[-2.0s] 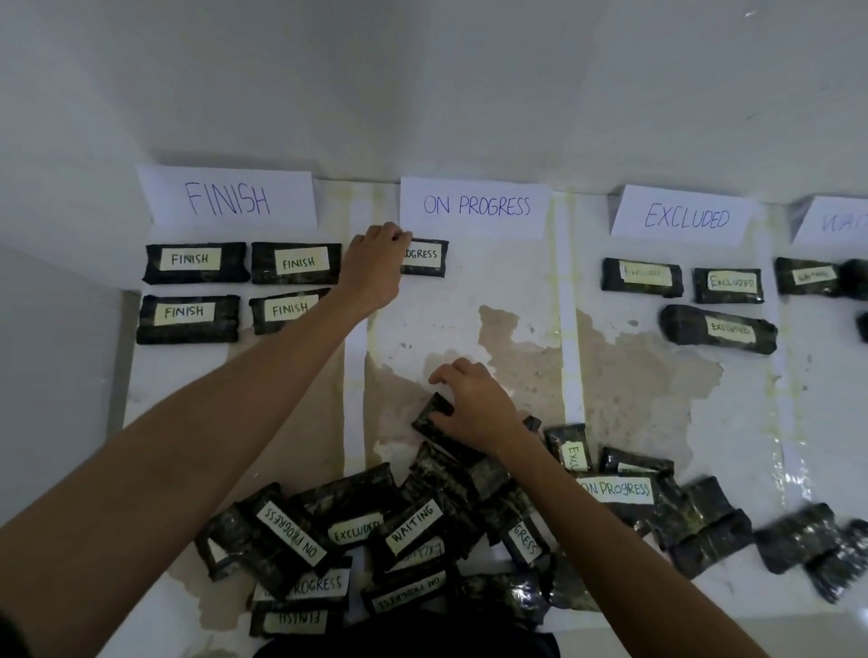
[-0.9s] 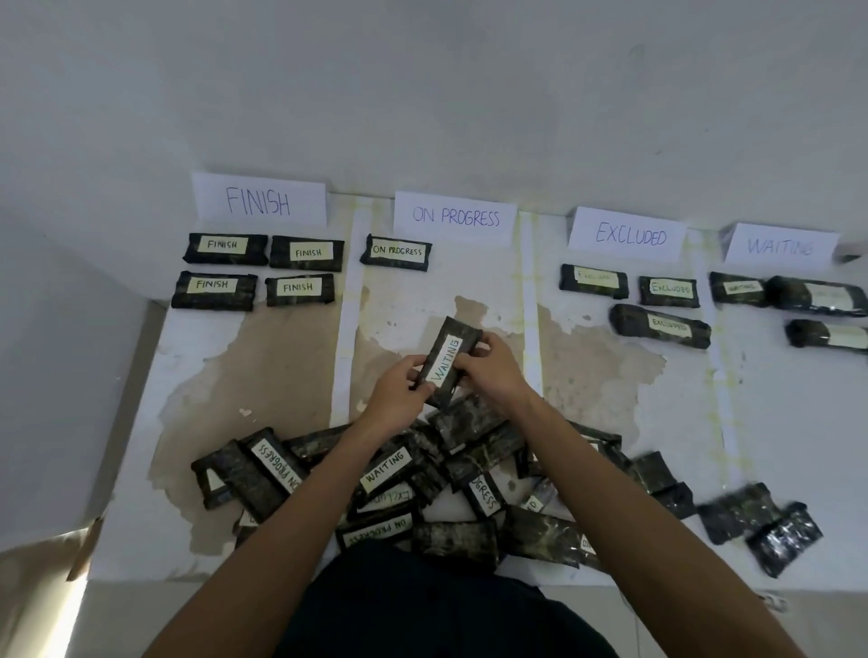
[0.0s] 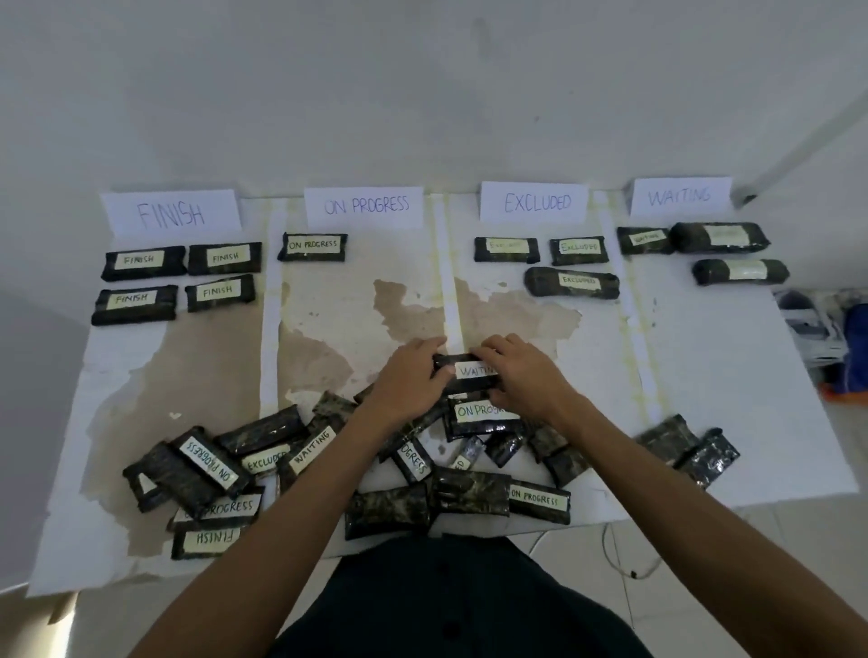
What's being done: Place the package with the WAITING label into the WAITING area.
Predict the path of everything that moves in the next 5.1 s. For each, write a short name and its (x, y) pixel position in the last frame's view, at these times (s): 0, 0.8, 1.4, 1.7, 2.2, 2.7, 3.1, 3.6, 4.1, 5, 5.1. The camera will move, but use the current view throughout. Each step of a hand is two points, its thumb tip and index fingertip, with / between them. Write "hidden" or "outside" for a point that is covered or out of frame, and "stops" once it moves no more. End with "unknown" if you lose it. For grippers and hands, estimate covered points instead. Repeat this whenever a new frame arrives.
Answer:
black package labeled WAITING: (469, 370) (648, 286) (656, 277) stops
black package labeled WAITING: (665, 442) (665, 442) (665, 442) (665, 442) (667, 443) (666, 404) (665, 387) (728, 324) (743, 309) stops
black package labeled WAITING: (707, 459) (707, 459) (707, 459) (707, 459) (707, 459) (707, 459) (707, 459) (707, 459) (707, 459) (702, 459) (697, 443)
left hand: (451, 362)/(444, 334) (609, 321)/(612, 298) (645, 328)/(646, 306) (645, 361)/(646, 342) (650, 485)/(649, 432) (649, 412)/(655, 414) (659, 401)/(661, 396) (723, 343)/(690, 315) (735, 339)/(716, 308) (701, 459)/(685, 430) (699, 454)/(689, 432)
right hand: (493, 392)/(476, 347) (669, 307)/(658, 273) (676, 286)/(664, 260) (673, 318)/(657, 290) (694, 400)/(674, 375) (703, 404)/(693, 375) (677, 409)/(670, 381) (754, 344)/(742, 311) (767, 325)/(754, 294) (726, 461)/(693, 432) (723, 446)/(696, 426)

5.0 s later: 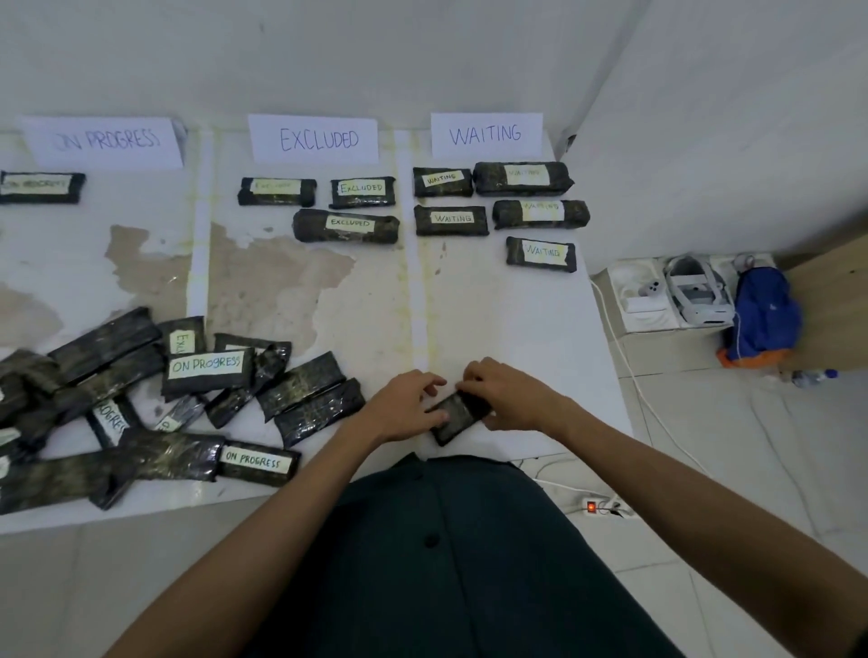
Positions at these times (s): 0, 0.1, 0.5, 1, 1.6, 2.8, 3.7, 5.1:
black package labeled WAITING: (458, 412) (453, 395) (444, 372) (442, 306) (475, 258) stops
black package labeled WAITING: (300, 385) (300, 385) (300, 385) (300, 385) hidden (310, 378) (306, 375) (466, 288)
left hand: (447, 411)/(446, 382) (444, 406)/(447, 383) (414, 367)/(411, 353) (466, 312)/(439, 298) (462, 273)/(472, 239) (307, 456)/(318, 404) (271, 361)/(286, 354) (373, 351)/(380, 323)
right hand: (485, 414)/(460, 385) (479, 397)/(461, 377) (467, 371)/(456, 360) (448, 345)/(460, 327) (546, 293)/(545, 255) (357, 410)/(341, 380) (319, 398)/(321, 352) (443, 327)/(444, 286)

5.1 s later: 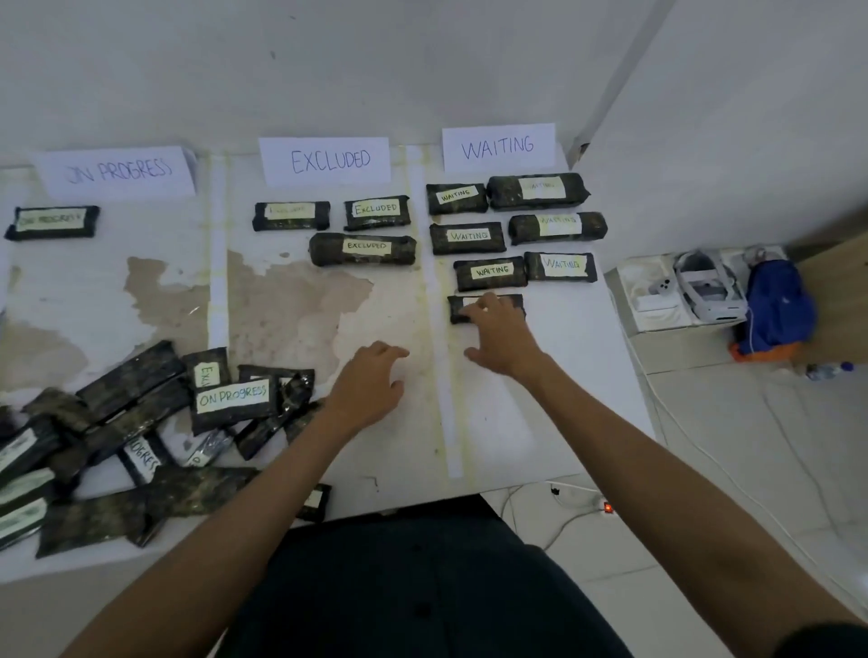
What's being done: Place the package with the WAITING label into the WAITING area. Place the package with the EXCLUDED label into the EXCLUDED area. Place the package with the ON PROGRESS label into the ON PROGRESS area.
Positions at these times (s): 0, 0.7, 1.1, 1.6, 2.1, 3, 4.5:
black package labeled EXCLUDED: (304, 422) (367, 407) (371, 419) (344, 368) (254, 269) (262, 266) (262, 266)
black package labeled ON PROGRESS: (233, 400) (233, 400) (233, 400) (233, 400) (233, 400) (225, 403) (99, 227)
left hand: (398, 378)/(402, 348) (350, 379)/(353, 356) (372, 383)/(376, 365) (348, 390)/(341, 341) (251, 285)/(255, 249) (214, 339)/(225, 306) (97, 255)/(101, 219)
right hand: (466, 349)/(465, 308) (382, 397)/(386, 366) (396, 415)/(386, 359) (369, 375)/(355, 336) (300, 312)/(303, 275) (247, 418)/(236, 377) (126, 271)/(144, 233)

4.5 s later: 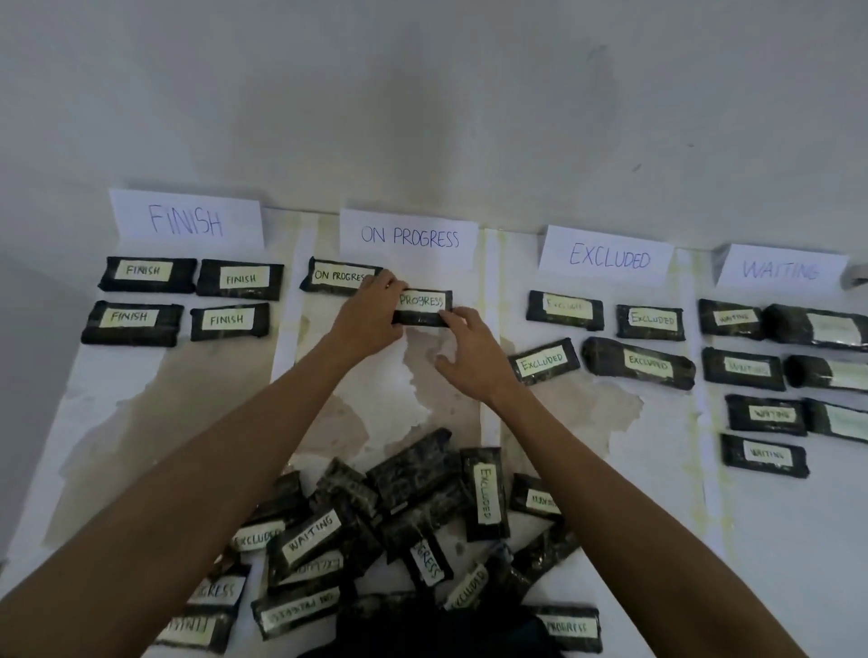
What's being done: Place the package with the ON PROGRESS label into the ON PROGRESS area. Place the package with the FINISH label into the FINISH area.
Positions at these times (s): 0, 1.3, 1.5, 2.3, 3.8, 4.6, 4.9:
black package labeled ON PROGRESS: (415, 305) (426, 289) stops
black package labeled ON PROGRESS: (411, 467) (420, 464) (429, 445) (427, 441) (424, 333) stops
small package labeled FINISH: (349, 484) hidden hidden hidden (353, 477) (343, 499) (301, 494)
left hand: (396, 326)/(401, 289) (405, 491)/(408, 460) (393, 465)/(403, 448) (403, 465)/(396, 409) (334, 484)/(336, 444) (336, 515)/(336, 473) (298, 485)/(281, 461)
right hand: (433, 355)/(445, 314) (446, 475)/(433, 437) (427, 463)/(429, 423) (448, 461)/(456, 412) (365, 505)/(373, 468) (351, 528)/(354, 479) (312, 511)/(315, 496)

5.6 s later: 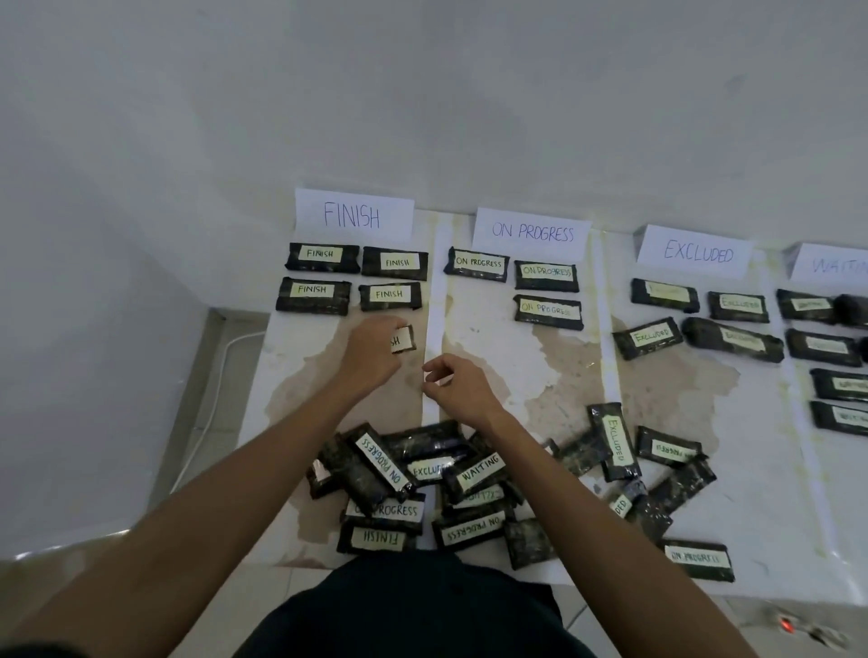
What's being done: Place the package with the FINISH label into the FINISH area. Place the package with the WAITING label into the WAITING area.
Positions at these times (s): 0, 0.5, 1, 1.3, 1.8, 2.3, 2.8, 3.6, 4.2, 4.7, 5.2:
black package labeled WAITING: (425, 440) (425, 440) (413, 442) (427, 395) (405, 397) (410, 394) (544, 431) (855, 459) outside outside outside
left hand: (394, 358)/(403, 324) (389, 335)/(409, 306) (382, 419)/(396, 398) (411, 407)/(404, 389) (393, 405)/(406, 396) (428, 412)/(417, 385) (531, 430)/(523, 400) (822, 452)/(825, 415) outside (846, 448)/(854, 416) (693, 463)/(687, 432)
right hand: (425, 383)/(425, 372) (428, 400)/(421, 382) (440, 453)/(433, 425) (436, 413)/(443, 397) (440, 410)/(430, 358) (423, 409)/(435, 377) (569, 464)/(567, 421) outside outside outside (764, 466)/(745, 434)

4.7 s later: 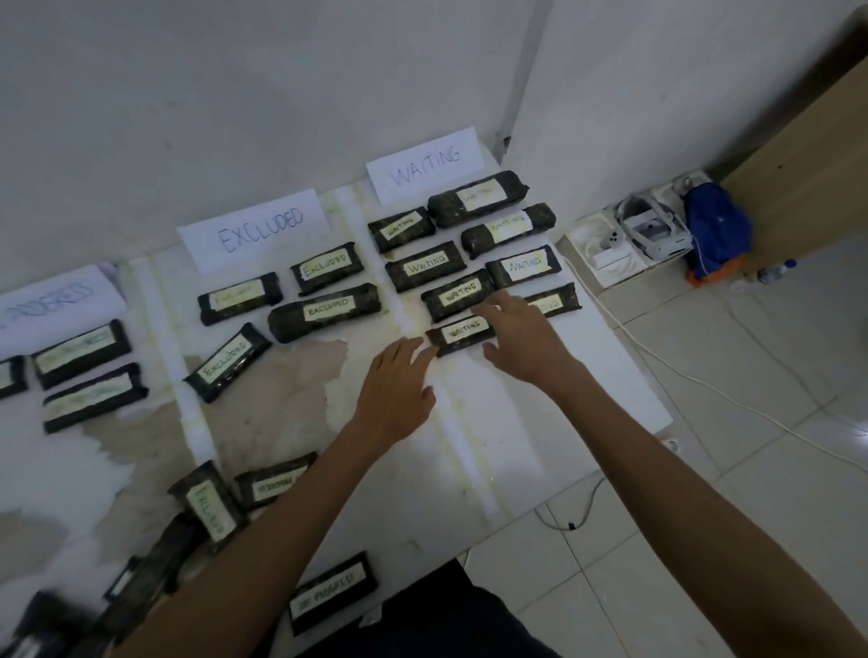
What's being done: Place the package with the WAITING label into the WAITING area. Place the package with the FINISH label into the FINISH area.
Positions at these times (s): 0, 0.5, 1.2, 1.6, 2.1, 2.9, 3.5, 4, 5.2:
small black package labeled ON PROGRESS: (277, 480) (281, 481) (259, 467) (169, 478) (24, 509) outside stops
black package labeled WAITING: outside outside outside outside outside outside outside (57, 618) (481, 369)
left hand: (429, 385)/(431, 343) (268, 505)/(266, 464) (230, 526)/(212, 475) (163, 522)/(142, 496) outside outside outside/(2, 652) outside/(20, 607) (418, 422)/(419, 385)
right hand: (489, 345)/(477, 309) (333, 467)/(317, 435) (249, 484)/(259, 464) (131, 500)/(154, 484) (9, 522)/(39, 485) outside outside/(22, 630) (90, 625)/(62, 583) (499, 380)/(483, 350)

